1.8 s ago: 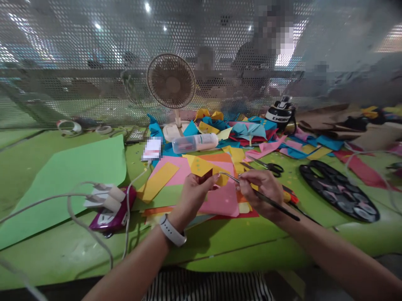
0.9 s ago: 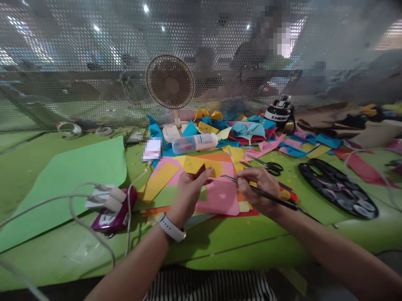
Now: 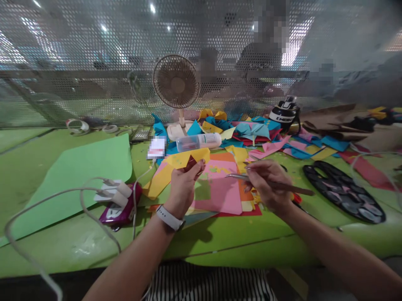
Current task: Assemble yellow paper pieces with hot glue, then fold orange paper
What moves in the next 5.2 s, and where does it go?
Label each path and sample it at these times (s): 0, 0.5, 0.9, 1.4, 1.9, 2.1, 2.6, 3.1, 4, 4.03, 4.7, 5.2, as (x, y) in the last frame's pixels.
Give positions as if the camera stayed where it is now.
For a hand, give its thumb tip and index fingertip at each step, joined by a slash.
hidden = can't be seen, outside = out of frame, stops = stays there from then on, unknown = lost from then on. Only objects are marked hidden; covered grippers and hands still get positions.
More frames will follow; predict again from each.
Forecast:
folded yellow and dark red paper piece: (189, 159) (188, 157) (189, 158) (190, 157) (210, 168) (214, 171) stops
metal tweezers: (270, 183) (247, 189) (248, 190) (250, 188) (270, 184) (272, 186) (268, 188) (267, 188) (266, 183) (266, 183) (267, 186) (266, 180)
left hand: (205, 163)/(202, 161) (203, 161)/(199, 156) (205, 162)/(200, 158) (205, 162)/(202, 159) (227, 178)/(223, 177) (232, 181)/(228, 178) (232, 182)/(229, 176) stops
right hand: (246, 174)/(247, 171) (232, 188)/(228, 185) (233, 190)/(226, 185) (235, 186)/(228, 181) (247, 170)/(245, 168) (248, 172)/(247, 166) (246, 173)/(244, 167) (246, 173)/(244, 167) (247, 170)/(245, 166) (247, 170)/(245, 166) (247, 173)/(245, 169) (245, 171)/(246, 162)

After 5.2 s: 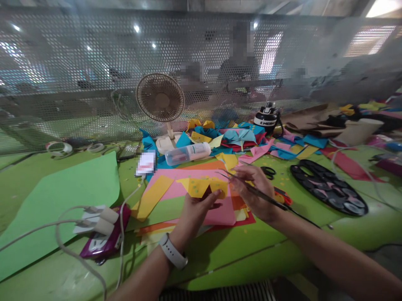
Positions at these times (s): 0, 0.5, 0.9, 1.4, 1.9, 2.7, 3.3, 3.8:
folded yellow and dark red paper piece: (203, 187) (201, 186) (201, 188) (200, 188) (200, 186) (191, 179) (199, 182) (183, 178)
metal tweezers: (253, 190) (243, 189) (243, 191) (242, 191) (242, 190) (233, 192) (233, 202) (247, 195)
left hand: (222, 192)/(218, 186) (218, 190)/(216, 186) (217, 191)/(217, 185) (217, 189)/(216, 183) (215, 188)/(214, 184) (200, 180)/(201, 184) (205, 182)/(202, 199) (188, 173)/(185, 194)
right hand: (233, 182)/(232, 173) (223, 182)/(218, 182) (223, 183)/(220, 185) (222, 184)/(219, 186) (223, 183)/(220, 185) (217, 194)/(216, 193) (216, 209)/(212, 203) (233, 196)/(229, 191)

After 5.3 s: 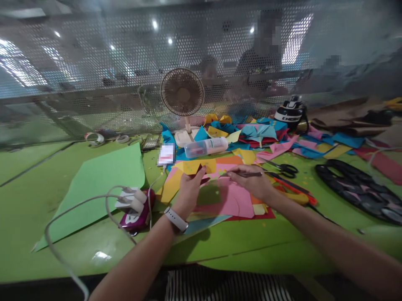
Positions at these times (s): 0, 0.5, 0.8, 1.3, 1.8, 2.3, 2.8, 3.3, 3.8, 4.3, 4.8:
folded yellow and dark red paper piece: (196, 167) (193, 165) (194, 165) (194, 166) (195, 167) (195, 166) (195, 168) (197, 167) (202, 171) (203, 171) (198, 165)
metal tweezers: (242, 175) (242, 176) (242, 175) (240, 176) (241, 179) (242, 178) (246, 176) (246, 196) stops
left hand: (209, 167)/(207, 165) (205, 166)/(204, 163) (205, 166)/(203, 163) (205, 166)/(204, 164) (206, 167)/(205, 165) (206, 167)/(204, 165) (206, 168)/(205, 165) (207, 168)/(207, 168) (212, 174)/(212, 171) (212, 174)/(213, 175) (208, 167)/(207, 166)
right hand: (228, 175)/(227, 176) (229, 175)/(228, 176) (229, 176)/(228, 175) (229, 177)/(228, 175) (228, 180)/(227, 180) (229, 179)/(227, 178) (235, 176)/(230, 171) (270, 185)/(256, 176) (241, 167)/(238, 158) (233, 154)/(226, 150) (306, 191)/(294, 181)

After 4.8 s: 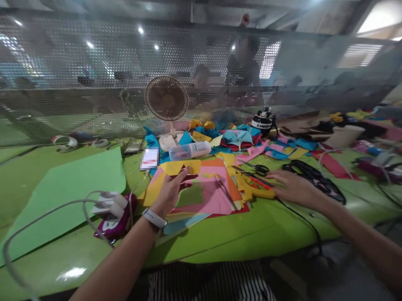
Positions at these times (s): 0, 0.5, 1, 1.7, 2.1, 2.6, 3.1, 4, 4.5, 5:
yellow hot glue gun: (258, 191) (251, 190) (243, 184) (227, 174) (224, 175) (224, 175) (223, 175) (221, 175) stops
left hand: (191, 169)/(191, 169) (191, 171)/(191, 170) (192, 172)/(192, 170) (197, 174)/(197, 176) stops
right hand: (274, 188)/(266, 180) (260, 197)/(247, 188) unknown

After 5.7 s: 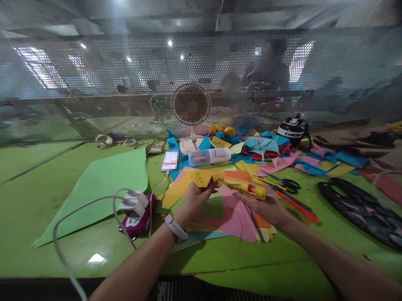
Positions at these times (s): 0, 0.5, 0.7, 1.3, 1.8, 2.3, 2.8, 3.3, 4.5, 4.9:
folded yellow and dark red paper piece: (205, 178) (198, 171) (199, 171) (198, 172) (198, 171) (200, 173) stops
metal tweezers: (254, 223) (254, 223) (254, 223) (255, 213) (250, 193) (248, 183) (244, 185) stops
yellow hot glue gun: (245, 187) (277, 198) (289, 202) (295, 205) stops
left hand: (218, 184)/(218, 182) (210, 175)/(209, 172) (210, 175)/(209, 172) (209, 175)/(209, 172) (210, 176)/(210, 172) (211, 177)/(212, 176) stops

